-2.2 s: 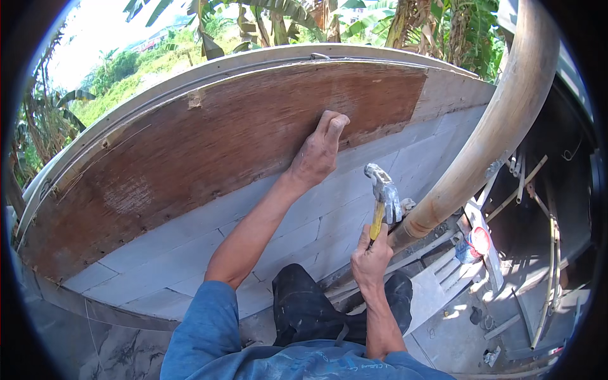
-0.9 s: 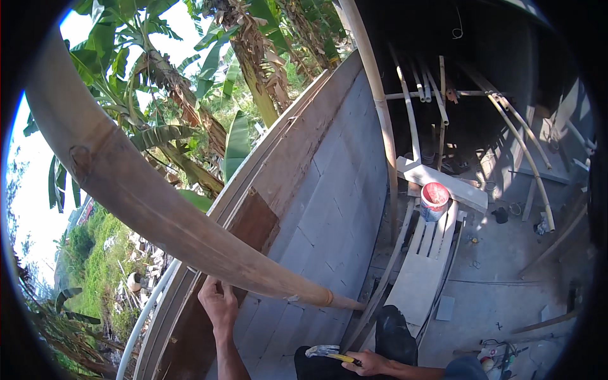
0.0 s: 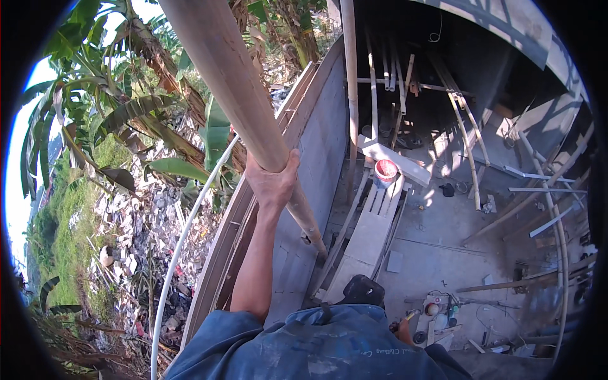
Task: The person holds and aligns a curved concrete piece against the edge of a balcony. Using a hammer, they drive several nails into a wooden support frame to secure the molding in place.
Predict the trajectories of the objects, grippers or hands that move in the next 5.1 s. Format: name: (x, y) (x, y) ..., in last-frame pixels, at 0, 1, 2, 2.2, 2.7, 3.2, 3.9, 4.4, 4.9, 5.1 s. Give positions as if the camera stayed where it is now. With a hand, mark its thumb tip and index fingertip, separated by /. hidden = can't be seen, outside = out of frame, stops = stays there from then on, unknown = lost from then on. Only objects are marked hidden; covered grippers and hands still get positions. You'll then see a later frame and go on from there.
claw hammer with yellow handle: (409, 318) (413, 239) (418, 197) (408, 128) (380, 42) (368, 42) (384, 71) (371, 126) (353, 151) (342, 169)
left hand: (297, 154)/(276, 145) (260, 182)/(259, 162) (289, 173)/(233, 187) (300, 166)/(239, 180) (304, 162)/(238, 181) (304, 222)/(233, 229) (278, 131)/(289, 138) (367, 124)/(368, 135) (348, 146)/(350, 144) (339, 161)/(342, 160)
right hand: (402, 316)/(398, 318) (411, 247)/(410, 248) (415, 201)/(415, 205) (405, 132)/(405, 136) (373, 44)/(369, 48) (358, 43)/(356, 43) (375, 75)/(376, 77) (377, 125)/(381, 130) (363, 132)/(367, 140) (367, 132)/(367, 138)

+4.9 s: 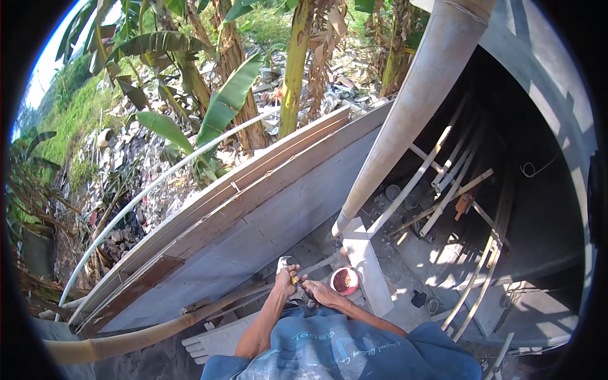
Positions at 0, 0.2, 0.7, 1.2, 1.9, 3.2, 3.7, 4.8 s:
claw hammer with yellow handle: (293, 278) (266, 284) (236, 297) (247, 303) (269, 307) (264, 316) stops
left hand: (293, 267)/(298, 266) (273, 273)/(276, 273) (241, 288)/(249, 290) (252, 301)/(252, 309) (265, 310)/(260, 311) (269, 311)/(265, 324) stops
right hand: (309, 281)/(307, 291) (322, 277)/(318, 280) (346, 310)/(343, 310) (348, 302)/(345, 303) (347, 287)/(348, 290) (334, 288)/(340, 282) (339, 289)/(339, 287) (337, 282)/(342, 280)

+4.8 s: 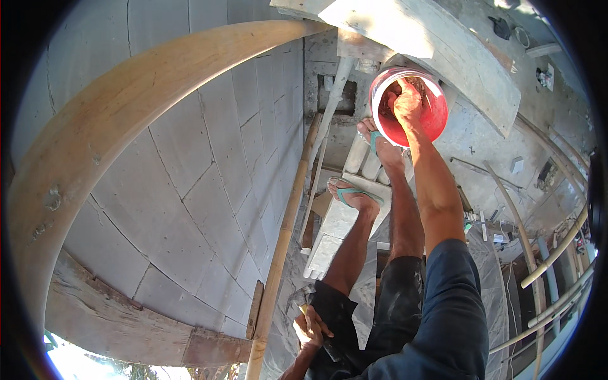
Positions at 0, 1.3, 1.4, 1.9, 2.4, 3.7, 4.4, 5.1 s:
claw hammer with yellow handle: (308, 315) (307, 317) (305, 315) (305, 315) (305, 315) (307, 301) outside outside
small metal nails: hidden hidden hidden hidden (403, 94) (364, 254) (310, 335) outside
left hand: (309, 306)/(320, 322) (309, 307)/(319, 323) (308, 307)/(319, 323) (309, 306)/(318, 323) (310, 307)/(318, 324) (310, 290)/(323, 298) outside outside
right hand: (392, 94)/(397, 81) (406, 106)/(404, 100) (402, 111)/(399, 106) (391, 112)/(393, 108) (404, 88)/(417, 87) (367, 256)/(360, 255) outside outside

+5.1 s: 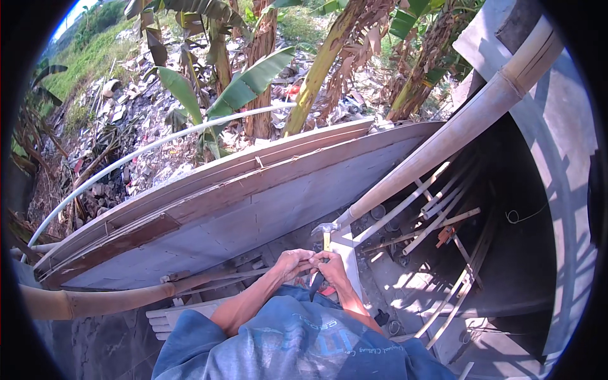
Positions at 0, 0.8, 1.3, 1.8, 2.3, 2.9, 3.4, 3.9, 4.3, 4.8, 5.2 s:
claw hammer with yellow handle: (327, 244) (311, 248) (316, 248) (307, 249) (309, 244) (302, 232) (296, 234) (293, 227) (292, 232) (341, 183) (349, 177)
small metal nails: (310, 260) (297, 258) (296, 259) (295, 263) (273, 265) hidden hidden (347, 158) (342, 160) (347, 156) (347, 157)
left hand: (309, 254)/(311, 254) (295, 249)/(296, 254) (295, 255)/(293, 256) (292, 269)/(292, 266) (269, 271)/(274, 270) (282, 257)/(278, 256) (278, 228)/(276, 226) (346, 161)/(345, 159) (343, 160)/(342, 158) (347, 159)/(346, 155) (346, 158)/(345, 155)
right hand: (310, 260)/(311, 260) (300, 261)/(300, 261) (303, 264)/(303, 264) (299, 267)/(301, 268) (301, 258)/(304, 264) (290, 244)/(293, 250) (286, 239)/(297, 235) (295, 221)/(292, 222) (294, 225)/(288, 225) (336, 188)/(333, 182) (345, 181)/(344, 177)

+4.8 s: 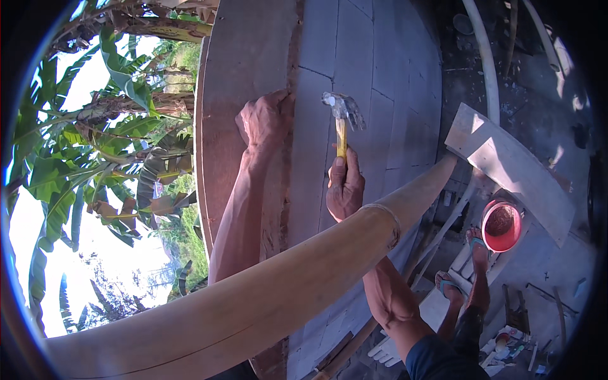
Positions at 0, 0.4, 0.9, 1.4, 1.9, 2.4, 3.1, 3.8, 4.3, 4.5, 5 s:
claw hammer with yellow handle: (341, 135) (324, 120) (325, 121) (319, 117) (329, 123) (338, 124) (352, 121) (325, 122) (354, 206) (383, 285) (453, 340)
left hand: (293, 98)/(288, 94) (292, 100)/(288, 95) (290, 101)/(288, 95) (292, 100)/(289, 94) (279, 109)/(275, 81) (264, 108)/(261, 84) (268, 107)/(266, 81) (271, 106)/(270, 81) (288, 112)/(287, 92) (310, 166)/(303, 156) (346, 323)/(339, 317)
right hand: (341, 160)/(334, 149) (326, 144)/(324, 131) (324, 145)/(329, 129) (325, 143)/(330, 124) (330, 146)/(333, 129) (322, 148)/(328, 131) (323, 141)/(326, 140) (322, 143)/(326, 142) (365, 245)/(368, 242) (379, 298)/(384, 296) (445, 356)/(456, 348)

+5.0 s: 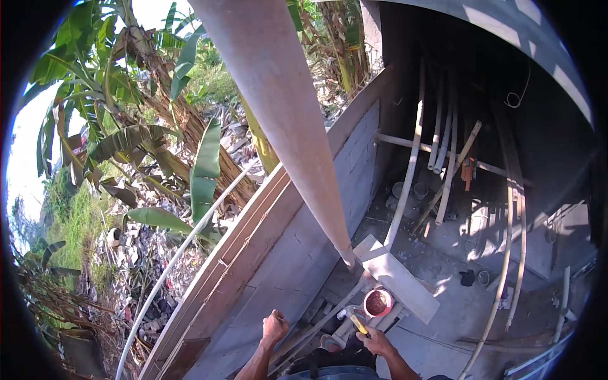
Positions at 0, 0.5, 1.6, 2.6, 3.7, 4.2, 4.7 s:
claw hammer with yellow handle: (358, 325) (414, 198) (350, 197) (312, 130) (367, 78) hidden hidden
left hand: (285, 321)/(279, 317) (234, 282)/(216, 274) (264, 289)/(260, 286) (256, 262)/(252, 260) (249, 203)/(248, 202) (247, 187)/(248, 189) (249, 197)/(250, 199)
right hand: (356, 334)/(360, 334) (396, 215)/(403, 216) (323, 194)/(323, 157) (354, 205)/(326, 159) (380, 97)/(387, 103) unknown

